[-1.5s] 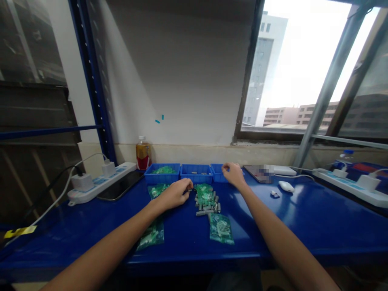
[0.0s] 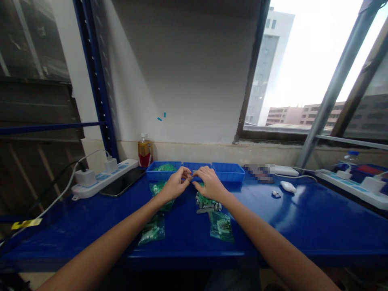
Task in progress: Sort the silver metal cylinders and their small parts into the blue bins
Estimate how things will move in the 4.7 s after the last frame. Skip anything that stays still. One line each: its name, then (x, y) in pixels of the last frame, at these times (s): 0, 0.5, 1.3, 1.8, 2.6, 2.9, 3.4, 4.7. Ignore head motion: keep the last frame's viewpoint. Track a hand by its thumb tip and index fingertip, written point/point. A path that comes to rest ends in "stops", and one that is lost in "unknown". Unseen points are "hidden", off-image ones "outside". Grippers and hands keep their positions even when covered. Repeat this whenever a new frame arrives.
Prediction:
left hand: (191, 178)/(190, 175) (194, 183)/(194, 179) (192, 179)/(189, 184) (191, 178)/(188, 184) (193, 192)/(196, 187) (194, 191)/(195, 188) (190, 181)/(189, 181) (190, 177)/(191, 178)
right hand: (194, 183)/(193, 178) (196, 179)/(196, 181) (196, 181)/(194, 181) (195, 182)/(193, 181) (227, 163)/(226, 166) (218, 165)/(216, 168) (205, 172)/(201, 174) (193, 181)/(193, 177)

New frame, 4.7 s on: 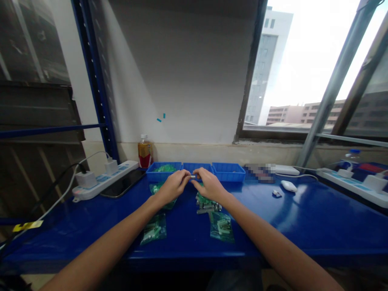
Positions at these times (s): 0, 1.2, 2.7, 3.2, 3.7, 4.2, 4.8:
silver metal cylinder: (193, 176) (209, 171) hidden hidden hidden hidden hidden
silver metal cylinder: hidden (197, 199) (189, 179) stops
left hand: (190, 178)/(191, 179) (195, 199)/(197, 199) (189, 183)/(189, 179) (190, 181)/(190, 181) stops
right hand: (193, 182)/(193, 177) (210, 171)/(211, 172) (193, 181)/(193, 183) (194, 179)/(194, 184) (195, 178)/(194, 181) stops

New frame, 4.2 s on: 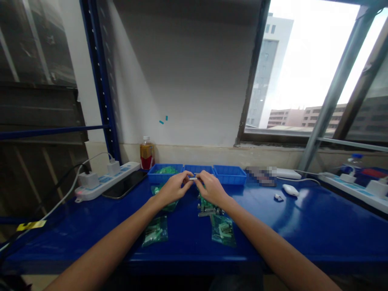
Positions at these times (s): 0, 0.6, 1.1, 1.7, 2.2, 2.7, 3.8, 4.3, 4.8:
silver metal cylinder: hidden hidden hidden hidden hidden hidden hidden (196, 193) (192, 181)
left hand: (192, 183)/(193, 179) (193, 181)/(194, 182) (192, 181)/(192, 184) (193, 180)/(191, 187) (192, 178)/(191, 187) (191, 177)/(192, 189) (199, 201)/(202, 197) (193, 197)/(196, 197) (194, 181)/(190, 180)
right hand: (196, 181)/(196, 182) (196, 180)/(196, 181) (195, 181)/(194, 178) (197, 179)/(198, 185) (197, 180)/(197, 185) (196, 181)/(195, 180) (211, 174)/(211, 174) (211, 173)/(210, 174) (195, 186)/(194, 183)

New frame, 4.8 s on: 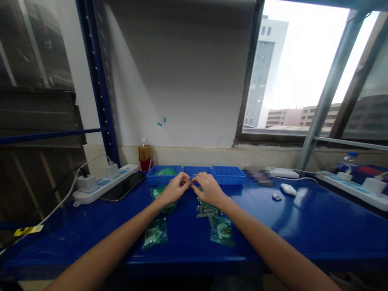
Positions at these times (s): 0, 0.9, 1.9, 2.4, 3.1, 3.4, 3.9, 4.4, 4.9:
silver metal cylinder: (191, 182) (189, 179) (191, 179) (200, 173) hidden hidden hidden hidden hidden
silver metal cylinder: hidden hidden hidden hidden (197, 199) (195, 199) (193, 191) (192, 184) (190, 181)
left hand: (192, 182)/(188, 181) (190, 181)/(188, 181) (191, 180)/(191, 182) (195, 192)/(193, 197) (197, 205)/(196, 204) (194, 201)/(194, 200) (193, 192)/(193, 193) (193, 181)/(190, 188) (190, 181)/(192, 181)
right hand: (194, 187)/(192, 184) (196, 184)/(193, 179) (194, 182)/(192, 179) (201, 175)/(200, 175) (227, 171)/(227, 172) (231, 167)/(229, 170) (208, 178)/(206, 182) (194, 187)/(192, 182) (193, 183)/(194, 183)

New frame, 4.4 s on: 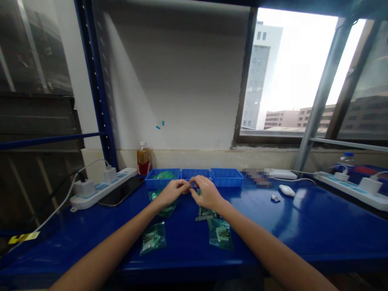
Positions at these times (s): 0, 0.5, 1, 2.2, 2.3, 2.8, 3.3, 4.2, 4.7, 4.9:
left hand: (192, 184)/(189, 191) (189, 184)/(191, 184) (190, 186)/(190, 186) (192, 188)/(191, 188) (192, 188)/(191, 189) (190, 187)/(191, 185) (189, 182)/(189, 189) stops
right hand: (192, 190)/(190, 185) (192, 186)/(192, 186) (200, 184)/(196, 182) (194, 185)/(194, 191) (194, 185)/(194, 191) (194, 184)/(194, 189) (192, 186)/(191, 186) (192, 182)/(195, 189) (193, 182)/(194, 186) (193, 187)/(191, 184)

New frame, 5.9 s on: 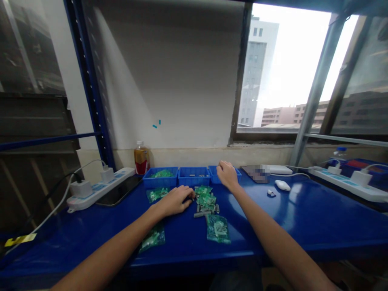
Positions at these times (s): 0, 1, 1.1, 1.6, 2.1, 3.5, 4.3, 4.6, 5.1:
silver metal cylinder: (193, 198) (187, 183) (187, 182) (188, 182) (188, 183) (189, 178) hidden hidden hidden
silver metal cylinder: (198, 215) (198, 215) (198, 215) (198, 215) (198, 215) (198, 215) (198, 216) (200, 214) (186, 190)
left hand: (191, 201)/(194, 200) (187, 182)/(188, 187) (186, 183)/(189, 183) (189, 185)/(188, 185) (187, 187)/(188, 185) (189, 180)/(189, 183) (197, 215)/(195, 206) (201, 219)/(197, 213) (187, 192)/(185, 193)
right hand: (220, 167)/(219, 172) (189, 186)/(191, 186) (191, 184)/(192, 185) (190, 183)/(191, 184) (190, 183)/(192, 184) (192, 183)/(190, 178) (228, 167)/(228, 169) (215, 169)/(215, 173) (191, 191)/(187, 188)

